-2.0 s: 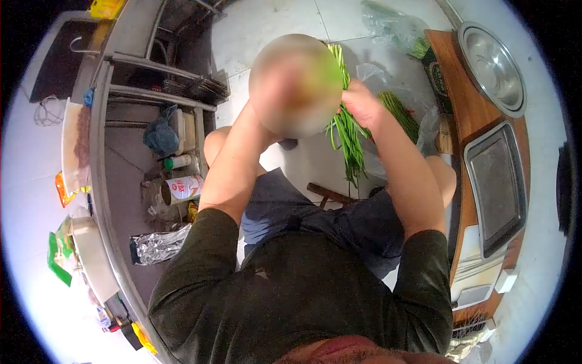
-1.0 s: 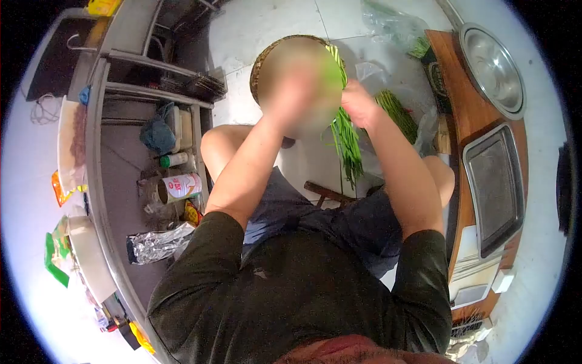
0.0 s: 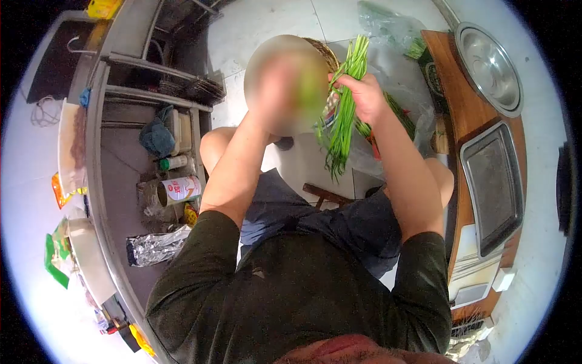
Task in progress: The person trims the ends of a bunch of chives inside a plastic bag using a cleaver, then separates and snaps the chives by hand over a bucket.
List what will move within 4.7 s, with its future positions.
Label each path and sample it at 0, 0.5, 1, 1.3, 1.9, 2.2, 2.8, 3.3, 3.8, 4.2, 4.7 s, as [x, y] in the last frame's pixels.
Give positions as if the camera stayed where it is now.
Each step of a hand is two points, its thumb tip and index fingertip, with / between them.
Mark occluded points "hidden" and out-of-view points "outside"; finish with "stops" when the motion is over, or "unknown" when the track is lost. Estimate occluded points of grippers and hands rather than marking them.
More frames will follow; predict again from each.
bunch of green chives: [348, 96] [347, 95] [348, 95] [346, 95] [344, 100] [344, 99] [343, 100] [350, 126] [344, 99] stops
left hand: [297, 61]/[298, 68] [307, 68]/[314, 69] [317, 82]/[316, 68] [311, 75]/[312, 68] [308, 82]/[310, 77] [314, 79]/[314, 76] [321, 78]/[317, 86] [279, 53]/[281, 52] [312, 83]/[313, 70] [304, 77]/[313, 72] [311, 81]/[319, 76]
right hand: [336, 76]/[333, 75] [326, 81]/[323, 79] [326, 82]/[331, 86] [325, 86]/[328, 89] [324, 88]/[324, 89] [325, 87]/[322, 85] [326, 88]/[325, 88] [339, 80]/[339, 82] [328, 88]/[328, 90] [325, 87]/[322, 84] [326, 87]/[321, 83]

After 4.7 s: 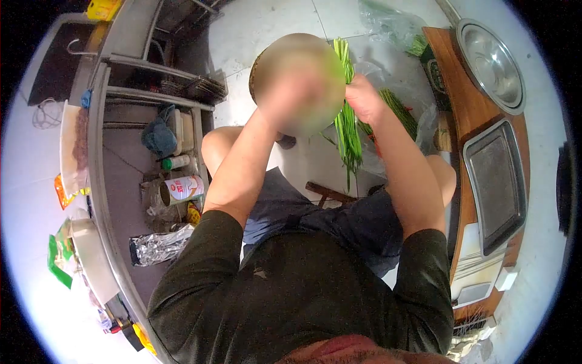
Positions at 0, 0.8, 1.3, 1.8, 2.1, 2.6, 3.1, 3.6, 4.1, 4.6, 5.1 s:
left hand: [311, 79]/[320, 74] [317, 83]/[314, 87] [311, 81]/[310, 84] [313, 77]/[315, 79] [293, 61]/[298, 65] [300, 68]/[307, 72] [311, 68]/[313, 81] [314, 72]/[317, 80] [318, 72]/[318, 76] [300, 63]/[301, 68] [321, 71]/[323, 75]

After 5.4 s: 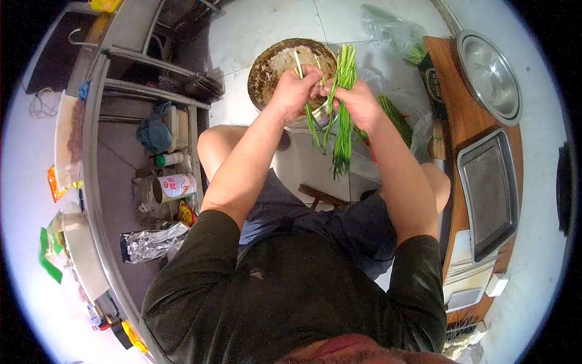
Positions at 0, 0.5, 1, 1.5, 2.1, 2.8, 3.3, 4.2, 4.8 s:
left hand: [322, 72]/[322, 76] [317, 72]/[316, 77] [316, 76]/[317, 78] [313, 91]/[312, 69] [314, 78]/[317, 73] [321, 89]/[323, 87] [320, 94]/[323, 79] [316, 84]/[319, 83] [285, 68]/[287, 73]
right hand: [326, 87]/[324, 88] [327, 86]/[325, 89] [327, 88]/[326, 88] [326, 88]/[326, 90] [330, 96]/[332, 93] [333, 95]/[336, 93] [330, 96]/[329, 101] stops

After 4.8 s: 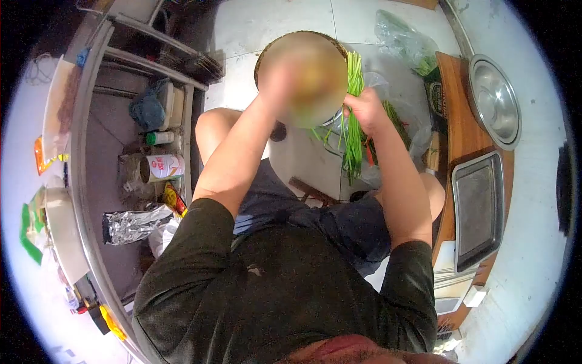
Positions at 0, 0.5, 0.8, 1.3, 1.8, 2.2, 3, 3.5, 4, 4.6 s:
bunch of green chives: [353, 106] [351, 106] [350, 108] [350, 106] [348, 107] [351, 106] [352, 105] [346, 112] [346, 109] [345, 127]
small bunch of chive stalks: hidden hidden hidden [307, 95] [309, 124] [303, 95] [319, 91] hidden hidden [299, 110]
left hand: [298, 58]/[299, 64] [326, 80]/[327, 84] [319, 72]/[320, 76] [322, 71]/[320, 79] [325, 75]/[323, 81] [317, 65]/[316, 81] [341, 79]/[337, 80] [331, 70]/[328, 73] [331, 71]/[331, 71] [313, 76]/[310, 59]
right hand: [337, 94]/[338, 102] [338, 95]/[335, 99] [335, 96]/[336, 101] [335, 96]/[335, 99] [334, 95]/[335, 99] [335, 95]/[334, 96] [334, 102]/[334, 99] [337, 87]/[332, 86] [339, 87]/[335, 84] [354, 81]/[348, 77]

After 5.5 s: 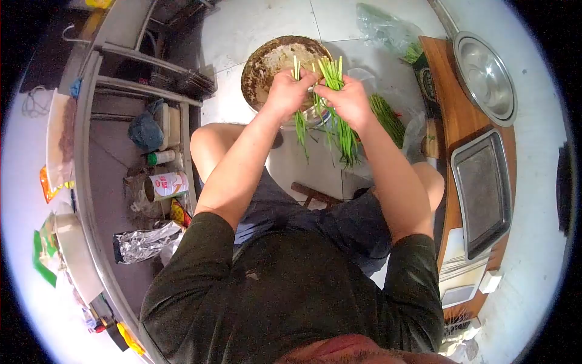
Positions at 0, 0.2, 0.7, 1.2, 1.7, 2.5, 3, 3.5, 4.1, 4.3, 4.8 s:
small bunch of chive stalks: [298, 98] [298, 98] [272, 88] [295, 100] [278, 83] [296, 96] hidden hidden hidden [288, 92] [300, 100]
left hand: [314, 75]/[314, 82] [318, 80]/[318, 86] [283, 55]/[282, 66] [315, 84]/[312, 88] [294, 62]/[290, 66] [313, 77]/[313, 82] [313, 79]/[314, 86] [292, 65]/[293, 72] [307, 67]/[304, 75] [299, 64]/[298, 72] [325, 80]/[326, 81]

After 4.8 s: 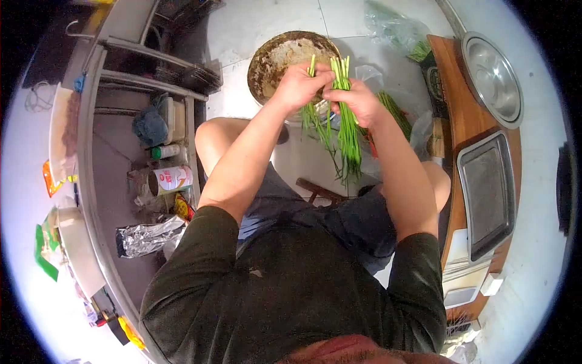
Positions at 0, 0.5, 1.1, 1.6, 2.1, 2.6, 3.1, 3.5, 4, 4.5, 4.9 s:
bunch of green chives: [345, 104] [348, 100] [346, 100] [344, 100] [344, 102] [344, 103] [343, 104] [344, 103] [343, 105] [342, 101] [356, 96]
small bunch of chive stalks: [307, 96] [301, 90] [301, 94] [293, 84] [304, 92] [286, 83] [304, 97] [295, 90] [300, 92] [299, 94] [286, 89]
left hand: [332, 76]/[333, 76] [319, 68]/[317, 75] [318, 72]/[316, 77] [309, 60]/[307, 62] [322, 73]/[322, 77] [291, 51]/[293, 58] [317, 67]/[319, 76] [297, 52]/[307, 60] [321, 68]/[317, 74] [322, 69]/[322, 74] [303, 62]/[304, 68]
right hand: [327, 92]/[325, 87] [335, 78]/[332, 76] [331, 83]/[330, 83] [332, 80]/[330, 82] [329, 84]/[327, 83] [327, 86]/[325, 86] [326, 85]/[322, 84] [328, 85]/[325, 84] [329, 92]/[327, 87] [330, 82]/[327, 81] [348, 69]/[345, 69]

